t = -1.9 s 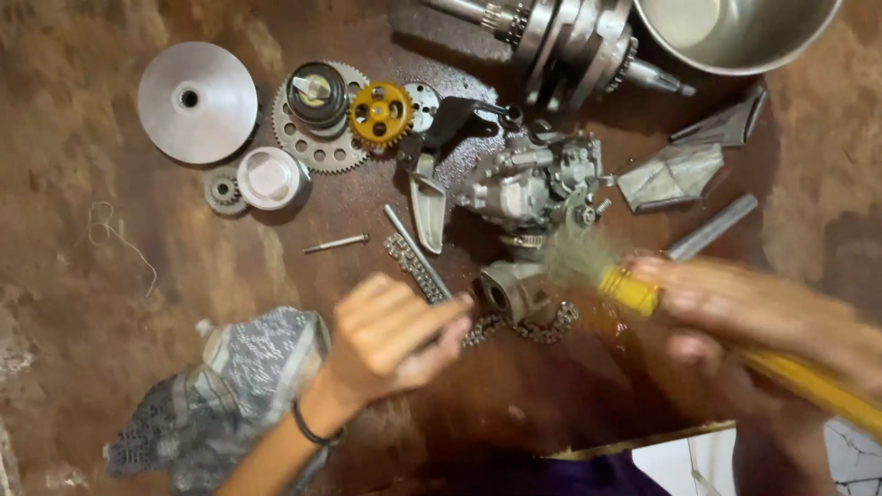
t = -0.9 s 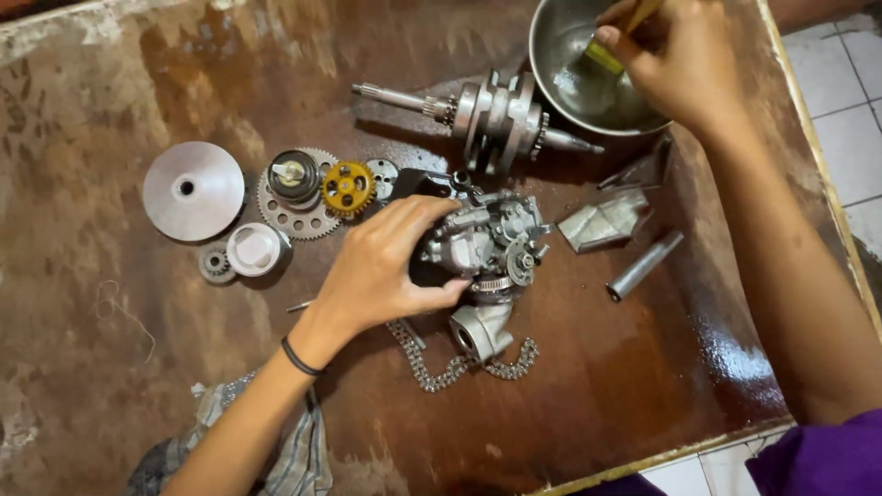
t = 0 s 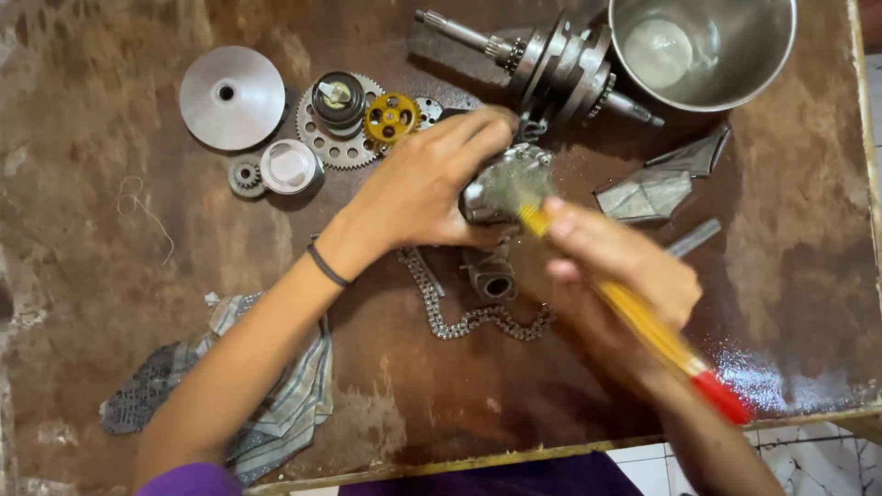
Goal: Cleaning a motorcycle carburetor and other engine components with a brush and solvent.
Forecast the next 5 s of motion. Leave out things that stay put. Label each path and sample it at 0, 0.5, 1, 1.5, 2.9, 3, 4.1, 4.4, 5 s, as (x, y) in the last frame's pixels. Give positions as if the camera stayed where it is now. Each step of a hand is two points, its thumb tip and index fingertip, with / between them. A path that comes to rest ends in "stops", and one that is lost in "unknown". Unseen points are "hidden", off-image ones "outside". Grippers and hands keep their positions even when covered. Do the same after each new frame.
yellow paintbrush with red tip: (617, 296) (557, 250) (615, 288) (615, 325) (586, 369) (544, 378) (561, 373) (527, 395) (526, 388)
metal carburetor with intake elbow: (496, 204) (493, 199) (499, 197) (503, 196) (522, 219) (525, 223) stops
left hand: (503, 232)/(508, 131) (511, 225)/(522, 121) (514, 232)/(522, 129) (495, 229)/(522, 134) (576, 163)/(582, 181) stops
right hand: (563, 250)/(568, 230) (521, 266)/(507, 205) (536, 262)/(525, 234) (556, 299)/(558, 272) (551, 320)/(534, 293) (530, 323)/(518, 300) (542, 309)/(535, 287) (515, 322)/(508, 298) (513, 334)/(505, 309)

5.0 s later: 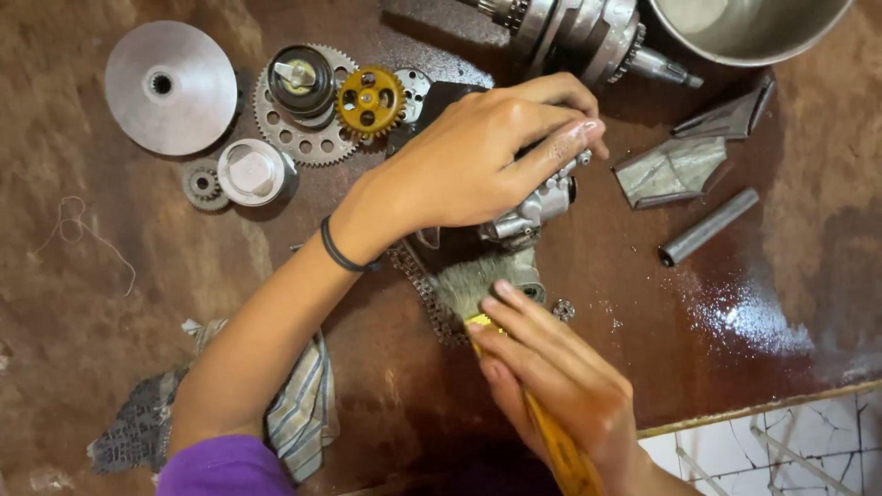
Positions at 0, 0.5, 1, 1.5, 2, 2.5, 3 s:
yellow paintbrush with red tip: (533, 402) (562, 392) (562, 377) (582, 392) (593, 371) (588, 369) (811, 349)
right hand: (517, 339)/(507, 313) (542, 328)/(530, 303) (536, 322)/(522, 299) (541, 324)/(524, 303) (552, 319)/(536, 295) (562, 310)/(549, 286) (792, 308)/(762, 284)

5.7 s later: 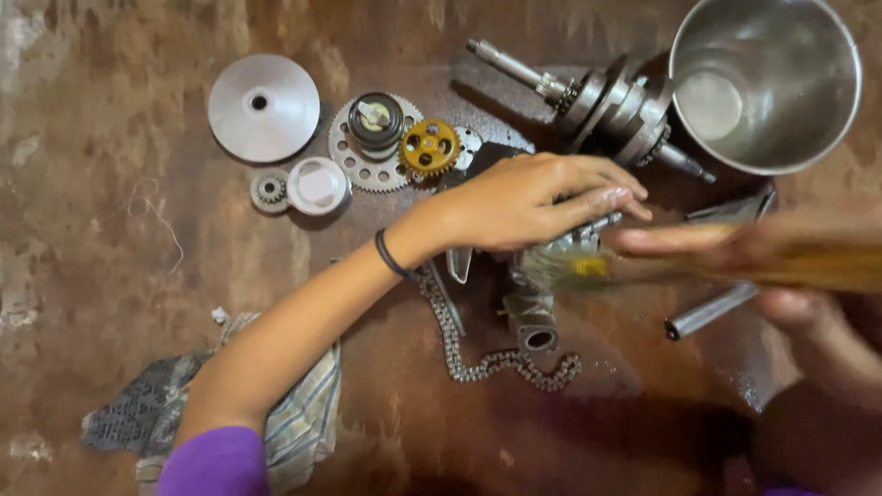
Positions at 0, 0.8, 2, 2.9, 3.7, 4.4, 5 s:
yellow paintbrush with red tip: (717, 266) (612, 391) (576, 401) (624, 391) (609, 420) (621, 406) (641, 398)
metal carburetor with intake elbow: (547, 252) (556, 254) (561, 256) (561, 259) (558, 263) (554, 270) (551, 273)
left hand: (622, 200)/(640, 216) (623, 200)/(639, 219) (628, 207)/(639, 224) (628, 206)/(641, 223) (622, 211)/(634, 227) (618, 219)/(632, 229) (616, 222)/(632, 233)
right hand: (741, 278)/(714, 240) (610, 390)/(562, 348) (566, 408)/(551, 389) (642, 391)/(589, 342) (616, 418)/(567, 379) (632, 393)/(565, 353) (615, 380)/(577, 359)

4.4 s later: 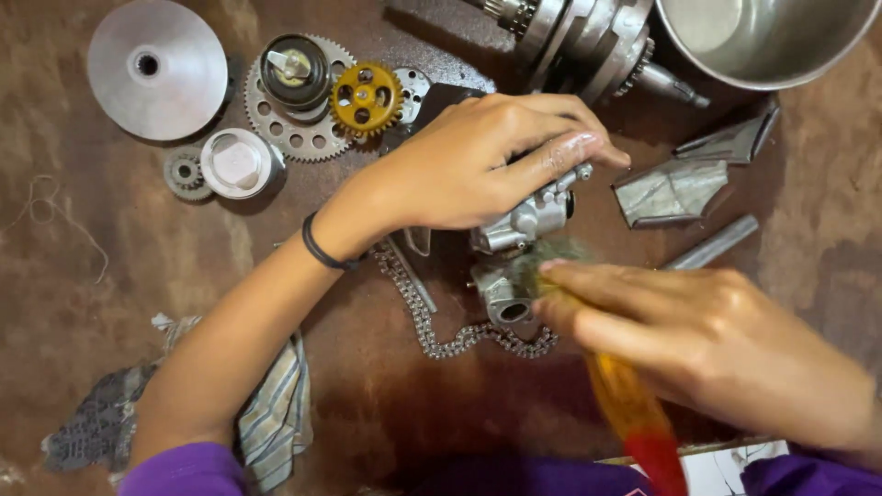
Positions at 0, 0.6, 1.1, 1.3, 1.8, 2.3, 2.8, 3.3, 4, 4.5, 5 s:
yellow paintbrush with red tip: (606, 365) (628, 357) (587, 413) (558, 416) (616, 391) (661, 378) (651, 403) (648, 332) (616, 346) (626, 362) (636, 326)
left hand: (599, 148)/(618, 160) (597, 152)/(618, 165) (594, 155)/(614, 170) (593, 155)/(617, 169) (597, 158)/(615, 170) (593, 157)/(613, 169) (591, 162)/(613, 173) (591, 159)/(612, 173) (585, 158)/(608, 173) stops
right hand: (620, 348)/(542, 312) (599, 337)/(556, 318) (599, 433)/(543, 389) (582, 466)/(527, 404) (595, 392)/(544, 375) (607, 379)/(567, 366) (626, 357)/(561, 357) (580, 347)/(562, 331) (584, 373)/(552, 357) (587, 378)/(547, 353) (595, 355)/(563, 327)

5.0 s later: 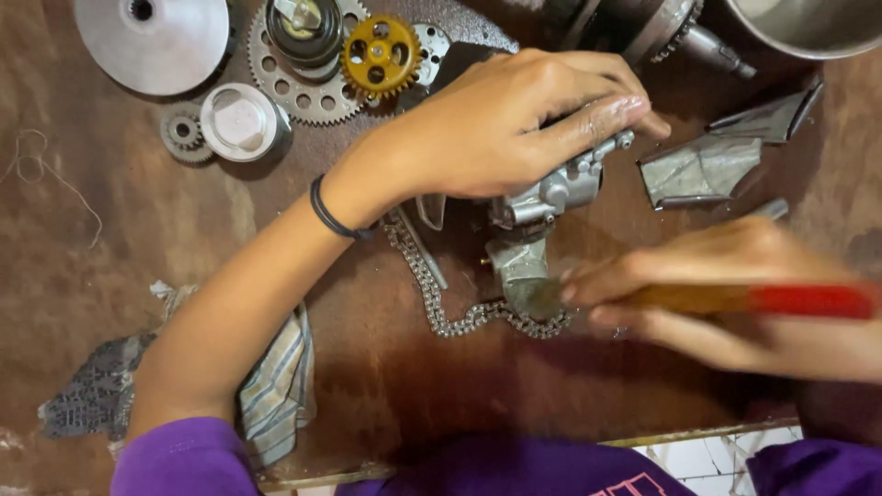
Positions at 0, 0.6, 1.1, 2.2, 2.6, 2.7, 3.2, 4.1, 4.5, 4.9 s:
yellow paintbrush with red tip: (668, 298) (659, 346) (686, 343) (632, 328) (746, 330) (773, 276) (806, 90) (653, 181) (703, 218) (722, 92)
metal carburetor with intake elbow: (550, 192) (549, 190) (549, 190) (554, 189) (552, 183) (549, 182) (560, 156) (535, 179) (536, 166) (536, 171)
left hand: (634, 112)/(651, 129) (635, 107)/(650, 127) (636, 110)/(652, 129) (645, 111)/(659, 128) (613, 45)/(677, 115) (608, 39)/(673, 113) outside (556, 231)/(537, 81) (551, 223)/(545, 79) (547, 217)/(537, 75)
right hand: (620, 326)/(587, 296) (631, 316)/(588, 298) (638, 326)/(580, 280) (631, 324)/(587, 282) (695, 330)/(631, 254) (669, 332)/(623, 258) (703, 123)/(740, 57) (580, 188)/(576, 127) (612, 184)/(598, 117) (592, 189)/(566, 125)

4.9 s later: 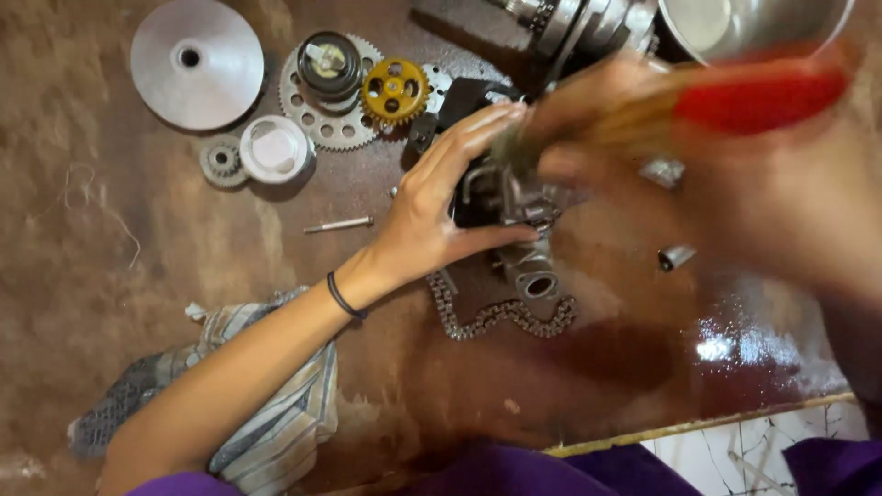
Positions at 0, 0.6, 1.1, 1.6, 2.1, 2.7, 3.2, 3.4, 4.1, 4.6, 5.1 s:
yellow paintbrush with red tip: (641, 121) (650, 90) (663, 23) (649, 25) (641, 44) (615, 35) (615, 80) (619, 55) (594, 16) (609, 23) (700, 293)
metal carburetor with intake elbow: (518, 196) (523, 188) (535, 191) stops
right hand: (558, 197)/(535, 150) (587, 156)/(561, 126) (589, 109)/(572, 84) (575, 105)/(561, 74) (582, 107)/(565, 70) (583, 99)/(559, 65) (571, 151)/(546, 111) (563, 137)/(551, 99) (571, 82)/(545, 47) (593, 67)/(572, 41) (617, 255)/(628, 218)

